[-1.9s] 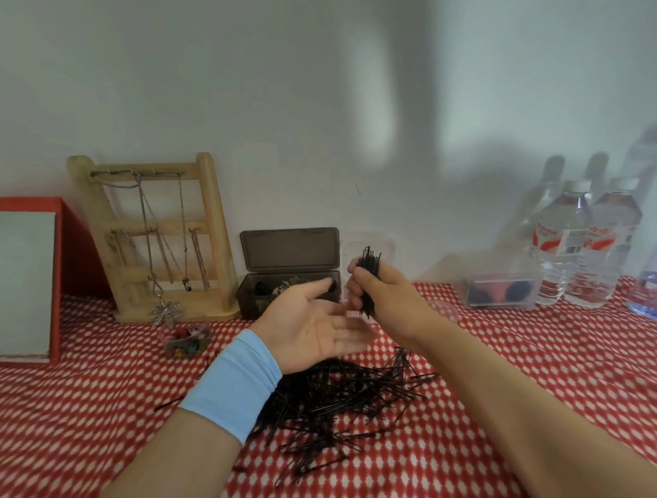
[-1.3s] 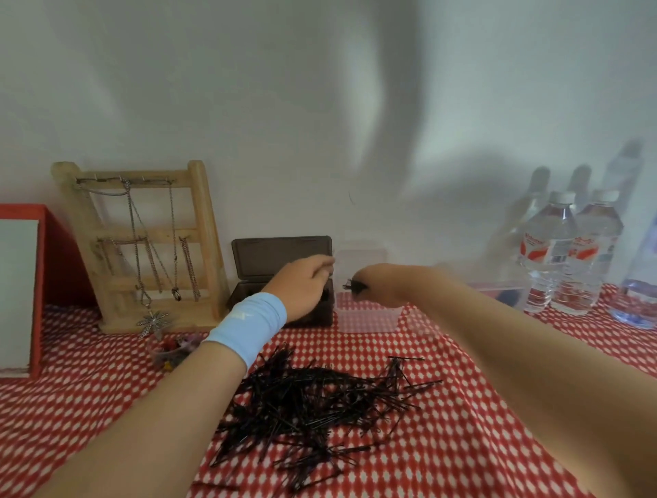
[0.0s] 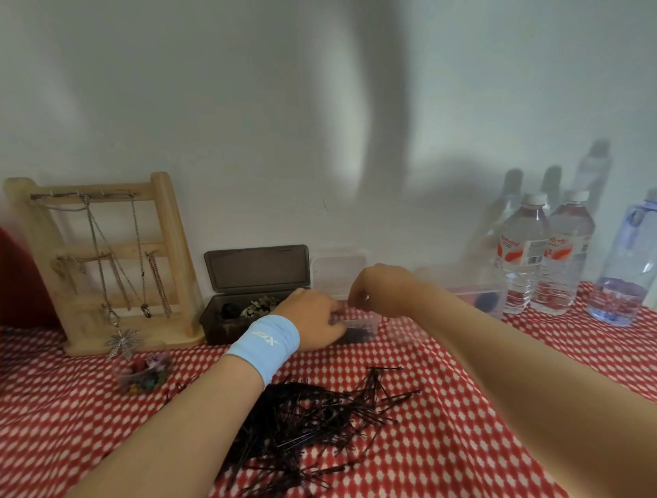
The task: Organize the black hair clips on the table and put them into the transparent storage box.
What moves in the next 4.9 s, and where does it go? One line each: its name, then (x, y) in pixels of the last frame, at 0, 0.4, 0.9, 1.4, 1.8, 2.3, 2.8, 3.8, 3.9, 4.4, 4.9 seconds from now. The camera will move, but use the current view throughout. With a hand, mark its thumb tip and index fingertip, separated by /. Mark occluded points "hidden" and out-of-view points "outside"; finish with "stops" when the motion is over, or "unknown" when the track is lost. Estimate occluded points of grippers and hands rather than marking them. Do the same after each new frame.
few black hair clips: hidden hidden (340, 300) (325, 277) (324, 266) (322, 272) (327, 275) (336, 282) (334, 289) hidden hidden
left hand: (345, 320)/(334, 329) (326, 302)/(338, 304) (333, 303)/(337, 298) (330, 274)/(331, 266) (327, 262)/(327, 255) (321, 266)/(325, 260) (323, 275)/(328, 267) (322, 297)/(330, 281) (326, 297)/(333, 283) (325, 313)/(336, 315) (337, 429)/(339, 388)
right hand: (362, 303)/(349, 305) (343, 311)/(342, 310) (362, 301)/(354, 297) (348, 288)/(344, 278) (331, 271)/(328, 284) (331, 278)/(330, 289) (336, 275)/(336, 281) (352, 289)/(337, 275) (343, 294)/(335, 288) (357, 321)/(342, 331) (380, 410)/(351, 392)

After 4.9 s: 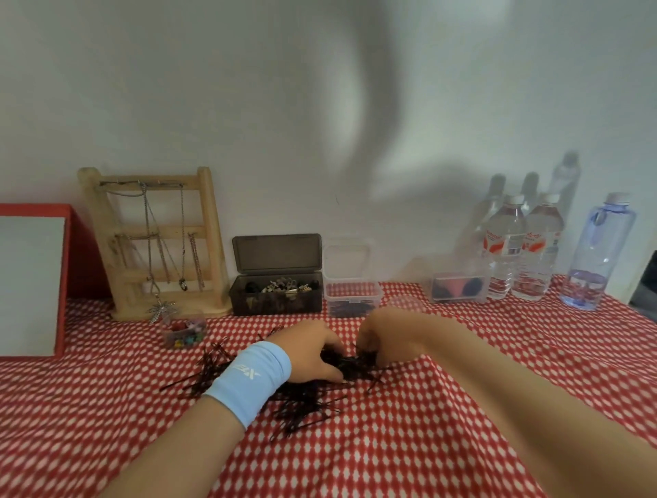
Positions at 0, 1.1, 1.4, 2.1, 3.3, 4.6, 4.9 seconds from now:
bunch of black hair clips: (352, 363) (353, 355) (352, 355) (327, 359) (333, 294) (329, 273) (326, 268)
left hand: (346, 374)/(348, 347) (352, 360)/(350, 347) (357, 366)/(357, 330) (332, 375)/(330, 326) (327, 294)/(328, 286) (336, 251)/(339, 233) (325, 250)/(334, 247)
right hand: (381, 363)/(357, 352) (377, 367)/(371, 350) (370, 351)/(362, 350) (337, 366)/(331, 351) (335, 305)/(324, 308) (326, 285)/(318, 286) (321, 273)/(319, 281)

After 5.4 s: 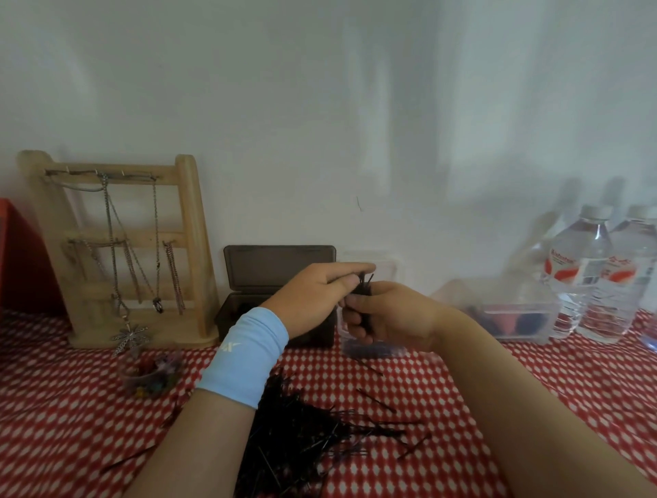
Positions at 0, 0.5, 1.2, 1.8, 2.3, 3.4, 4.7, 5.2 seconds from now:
bunch of black hair clips: (362, 299) (367, 298) (374, 307) (378, 347) hidden hidden hidden hidden
pile of black hair clips: (291, 436) (291, 436) (291, 436) (291, 436) (291, 436) (298, 446) (306, 438) (295, 436)
left hand: (354, 275)/(375, 265) (357, 260)/(379, 272) (342, 280)/(350, 281) (367, 340)/(358, 347) (347, 349)/(348, 347) outside/(323, 380) (340, 438)/(341, 356) (333, 414)/(330, 379)
right hand: (345, 300)/(346, 312) (348, 301)/(341, 307) (372, 313)/(356, 295) (395, 323)/(374, 330) (365, 341)/(362, 344) (355, 417)/(329, 394) (355, 405)/(336, 345) (336, 418)/(348, 395)

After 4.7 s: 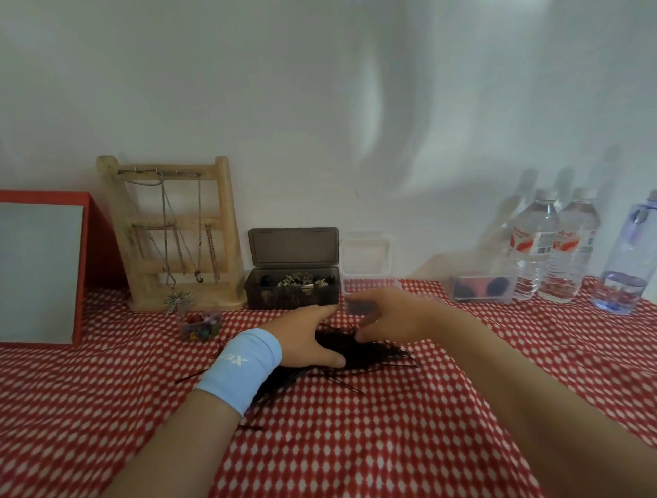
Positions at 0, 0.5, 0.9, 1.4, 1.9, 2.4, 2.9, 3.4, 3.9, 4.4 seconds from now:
bunch of black hair clips: hidden (343, 342) (343, 332) (350, 326) (354, 310) (338, 293) (347, 285) (363, 307) (365, 300) (350, 296)
pile of black hair clips: (320, 359) (314, 354) (314, 339) stops
left hand: (345, 358)/(344, 308) (339, 345)/(336, 326) (337, 342)/(336, 330) (324, 336)/(322, 330) (316, 339)/(316, 332) (328, 290)/(327, 299) (335, 283)/(341, 274) (314, 292)/(320, 296) (326, 303)/(331, 290) (327, 264)/(338, 259)
right hand: (355, 337)/(341, 299) (341, 350)/(350, 337) (344, 335)/(332, 319) (347, 333)/(353, 336) (350, 318)/(350, 319) (345, 304)/(340, 309) (338, 292)/(334, 307) (347, 316)/(347, 328) (365, 320)/(358, 313) (340, 292)/(341, 305)

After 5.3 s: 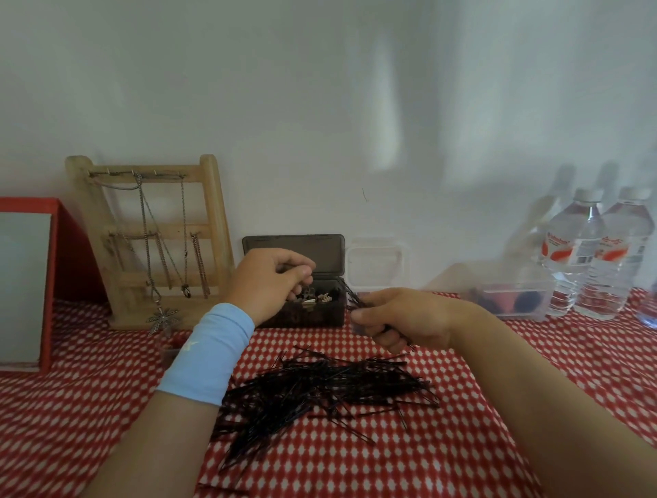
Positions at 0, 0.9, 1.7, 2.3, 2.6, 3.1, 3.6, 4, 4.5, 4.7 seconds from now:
bunch of black hair clips: (365, 308) (362, 287) (357, 288) (368, 278) (376, 312) hidden hidden hidden hidden hidden
pile of black hair clips: (308, 388) (308, 388) (308, 388) (308, 388) (308, 388) (308, 388) (308, 388) (308, 388) (308, 388) (320, 410)
left hand: (302, 265)/(314, 263) (340, 281)/(338, 273) (354, 266)/(369, 255) (339, 279)/(352, 261) (360, 297)/(364, 279) (389, 315)/(394, 298) (377, 298)/(378, 268) (286, 312)/(286, 330) (320, 347)/(322, 340) (347, 425)/(338, 344)
right hand: (353, 321)/(358, 325) (349, 266)/(344, 290) (352, 290)/(345, 299) (368, 281)/(358, 285) (399, 275)/(383, 273) (398, 297)/(399, 298) (406, 276)/(403, 281) (350, 326)/(356, 327) (350, 362)/(345, 355) (356, 409)/(344, 367)

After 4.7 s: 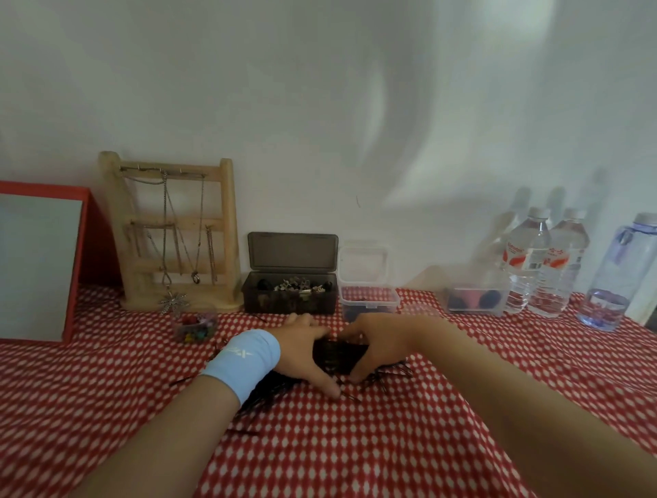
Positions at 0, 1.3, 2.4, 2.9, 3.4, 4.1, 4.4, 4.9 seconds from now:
bunch of black hair clips: hidden hidden (350, 354) (337, 351) (343, 337) (355, 322) (352, 312) (359, 301)
pile of black hair clips: (323, 361) (266, 374) (297, 374) (284, 372) stops
left hand: (338, 389)/(330, 327) (243, 314)/(260, 311) (360, 371)/(353, 337) (340, 363)/(341, 342) (335, 359)/(334, 318) (314, 327)/(321, 323) (319, 296)/(327, 297) (351, 268)/(362, 257)
right hand: (346, 376)/(336, 346) (268, 315)/(269, 319) (361, 367)/(355, 348) (347, 360)/(344, 342) (356, 338)/(351, 335) (350, 326)/(350, 338) (347, 323)/(343, 325) (351, 300)/(338, 302)

